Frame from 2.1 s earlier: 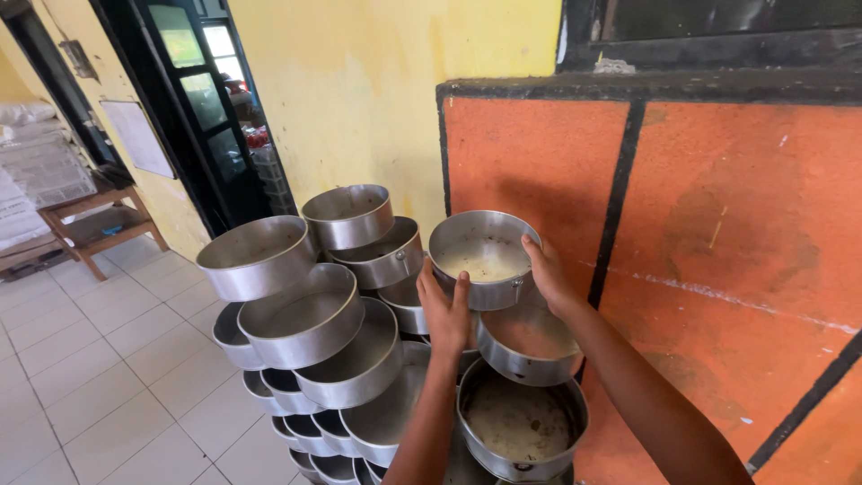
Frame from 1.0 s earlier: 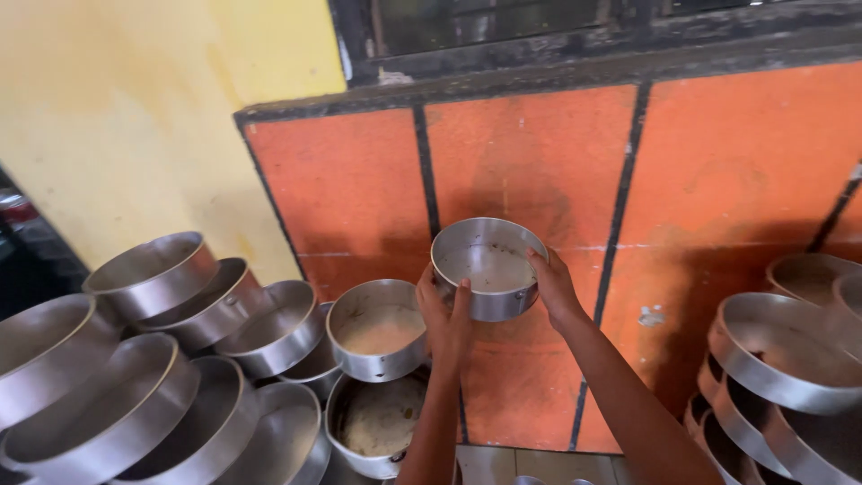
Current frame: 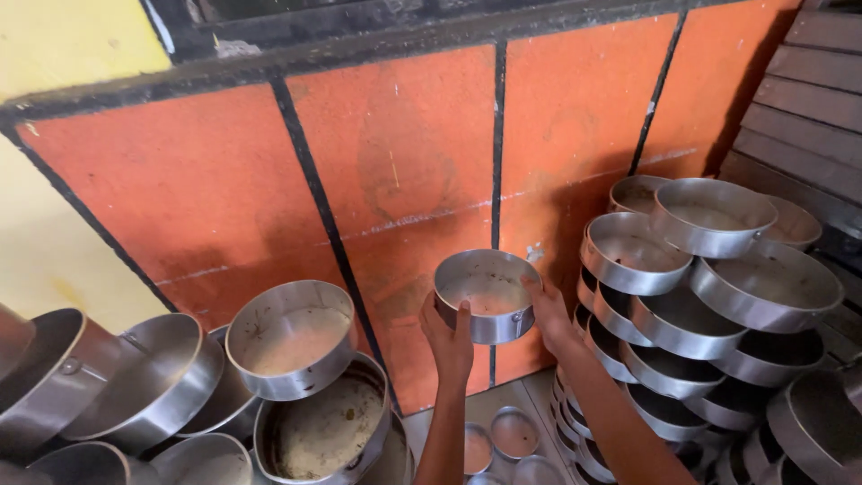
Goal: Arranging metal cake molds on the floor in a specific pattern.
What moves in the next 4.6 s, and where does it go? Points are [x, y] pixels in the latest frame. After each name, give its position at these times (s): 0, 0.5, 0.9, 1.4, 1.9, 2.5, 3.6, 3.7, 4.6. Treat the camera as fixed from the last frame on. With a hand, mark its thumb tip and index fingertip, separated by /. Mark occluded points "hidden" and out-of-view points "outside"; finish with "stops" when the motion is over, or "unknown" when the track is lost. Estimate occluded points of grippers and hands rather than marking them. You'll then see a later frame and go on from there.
round aluminum cake mold: [488, 294] [527, 322] [534, 327] [527, 344] [523, 365] [517, 385] [490, 393] [489, 394] [483, 402]
left hand: [465, 305]/[435, 290] [500, 334]/[464, 321] [507, 335]/[481, 325] [506, 348]/[480, 345] [504, 370]/[482, 363] [498, 391]/[484, 385] [480, 403]/[465, 397] [478, 404]/[459, 398] [476, 416]/[461, 408]
right hand: [526, 278]/[522, 276] [564, 307]/[565, 301] [565, 313]/[557, 306] [554, 333]/[548, 324] [549, 357]/[546, 346] [537, 382]/[537, 369] [505, 385]/[506, 375] [504, 387]/[505, 376] [499, 399]/[502, 387]

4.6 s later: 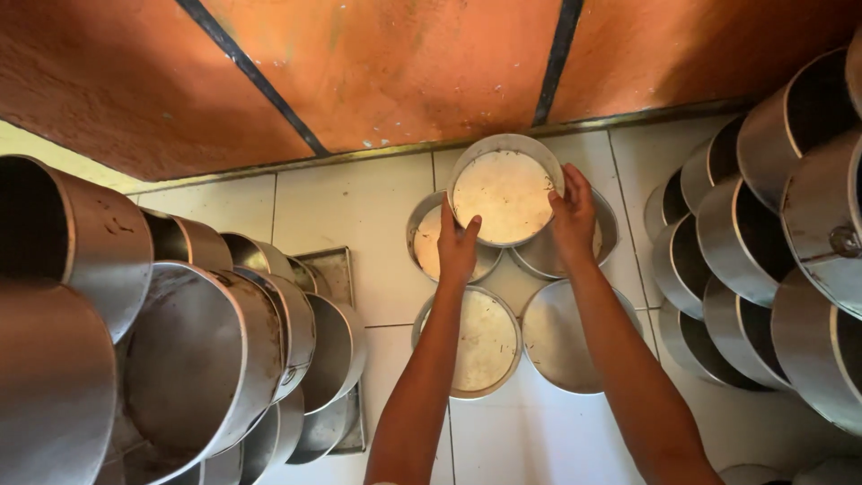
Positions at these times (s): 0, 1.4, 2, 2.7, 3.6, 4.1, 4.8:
round aluminum cake mold: [506, 190] [501, 206] [506, 252] stops
left hand: [478, 220]/[449, 193] [466, 229]/[438, 211] [470, 240]/[442, 218] [466, 259]/[446, 239] [466, 255]/[452, 237] [462, 244]/[448, 230] unknown
right hand: [551, 194]/[568, 164] [552, 206]/[560, 182] [576, 214]/[579, 193] [584, 220]/[586, 204] [589, 219]/[598, 193] [623, 226]/[627, 195] unknown

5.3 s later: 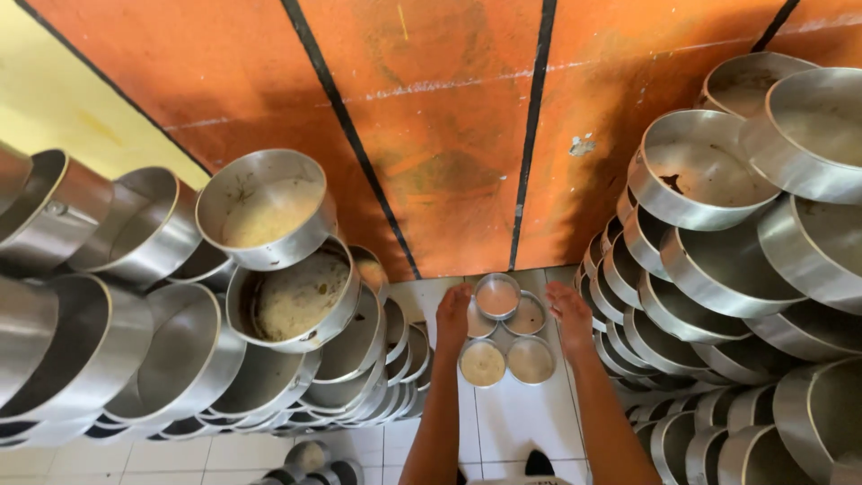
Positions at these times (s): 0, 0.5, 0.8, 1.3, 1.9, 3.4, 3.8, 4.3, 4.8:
round aluminum cake mold with dark marks: [265, 207] [265, 207] [265, 207] [265, 207] [265, 207] [265, 207] [265, 207] [299, 228] [297, 233]
left hand: [464, 290]/[469, 288] [464, 293]/[470, 288] [461, 293]/[468, 284] [402, 309]/[402, 280] [247, 363]/[231, 327] [207, 340]/[192, 317] [209, 298]/[180, 291] [233, 267]/[197, 260] [227, 266]/[220, 251]
right hand: [559, 296]/[553, 287] [557, 291]/[547, 285] [547, 294]/[536, 288] [519, 289]/[506, 279] [445, 267]/[429, 256] [372, 217]/[368, 191] [364, 190]/[370, 172] [346, 170]/[366, 161] [333, 195]/[338, 179]

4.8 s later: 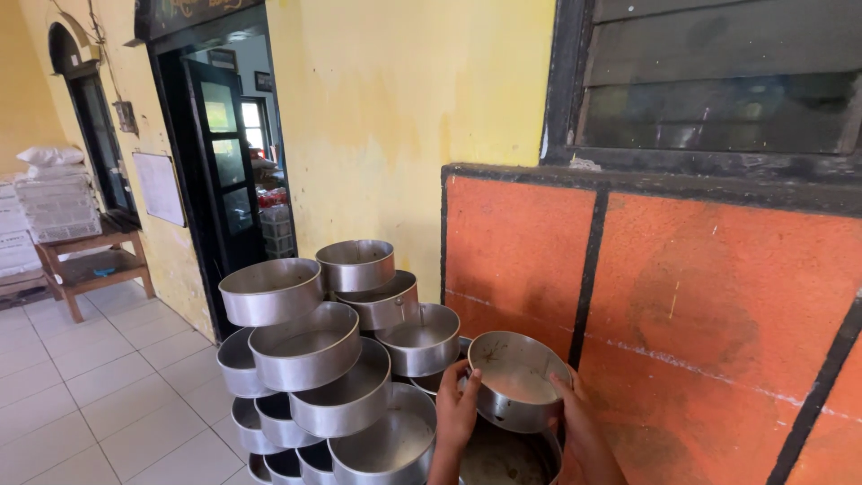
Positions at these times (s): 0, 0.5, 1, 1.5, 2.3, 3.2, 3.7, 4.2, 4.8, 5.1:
round aluminum cake mold with dark marks: [520, 380] [527, 381] [545, 385] [582, 412] outside outside outside outside outside outside
left hand: [475, 370]/[469, 362] [479, 378]/[476, 364] [490, 377]/[492, 362] [524, 398]/[526, 383] [611, 461]/[619, 460] outside outside outside outside outside
right hand: [555, 371]/[556, 365] [574, 387]/[573, 369] [598, 407]/[604, 384] [642, 454]/[660, 432] outside outside outside outside outside outside

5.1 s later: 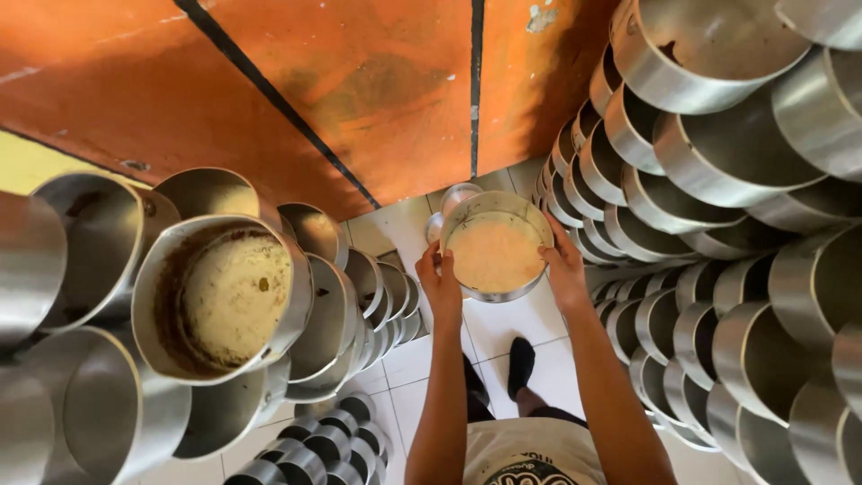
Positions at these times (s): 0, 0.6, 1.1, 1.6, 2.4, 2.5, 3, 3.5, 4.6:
left hand: [449, 252]/[441, 242] [466, 247]/[452, 236] [471, 256]/[460, 247] [470, 265]/[458, 256] [472, 257]/[463, 249] [474, 256]/[465, 248] [480, 249]/[472, 242] [489, 247]/[481, 237] [492, 244]/[480, 233]
right hand: [541, 249]/[545, 215] [534, 243]/[536, 213] [528, 246]/[530, 224] [516, 255]/[517, 237] [506, 256]/[513, 236] [506, 255]/[514, 235] [514, 250]/[521, 234] [520, 245]/[529, 229] [521, 247]/[529, 232]

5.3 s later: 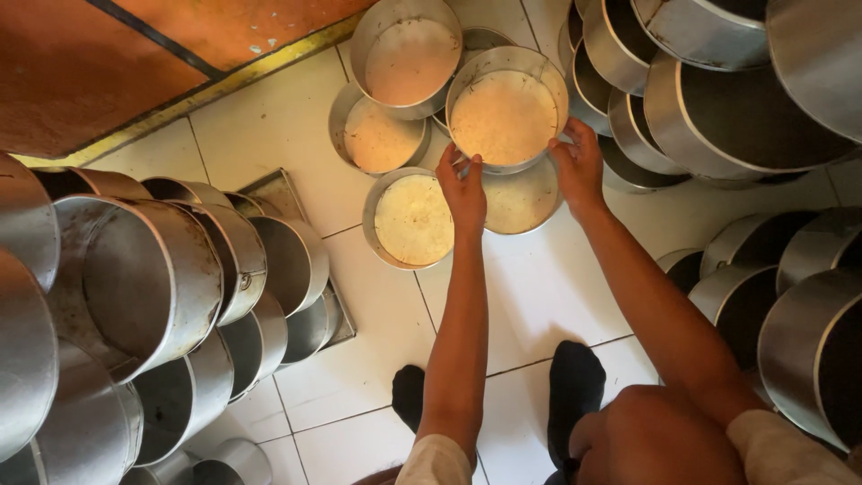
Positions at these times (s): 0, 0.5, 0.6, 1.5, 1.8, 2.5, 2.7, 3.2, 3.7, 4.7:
round aluminum cake mold with dark marks: [506, 109] [506, 127] stops
left hand: [476, 157]/[453, 141] [464, 171]/[453, 161] [463, 176]/[457, 166] [444, 212]/[440, 203] [435, 253]/[433, 239] outside unknown
right hand: [552, 141]/[565, 116] [558, 151]/[573, 128] [562, 154]/[572, 135] [555, 165]/[558, 139] [577, 196]/[579, 166] outside outside unknown

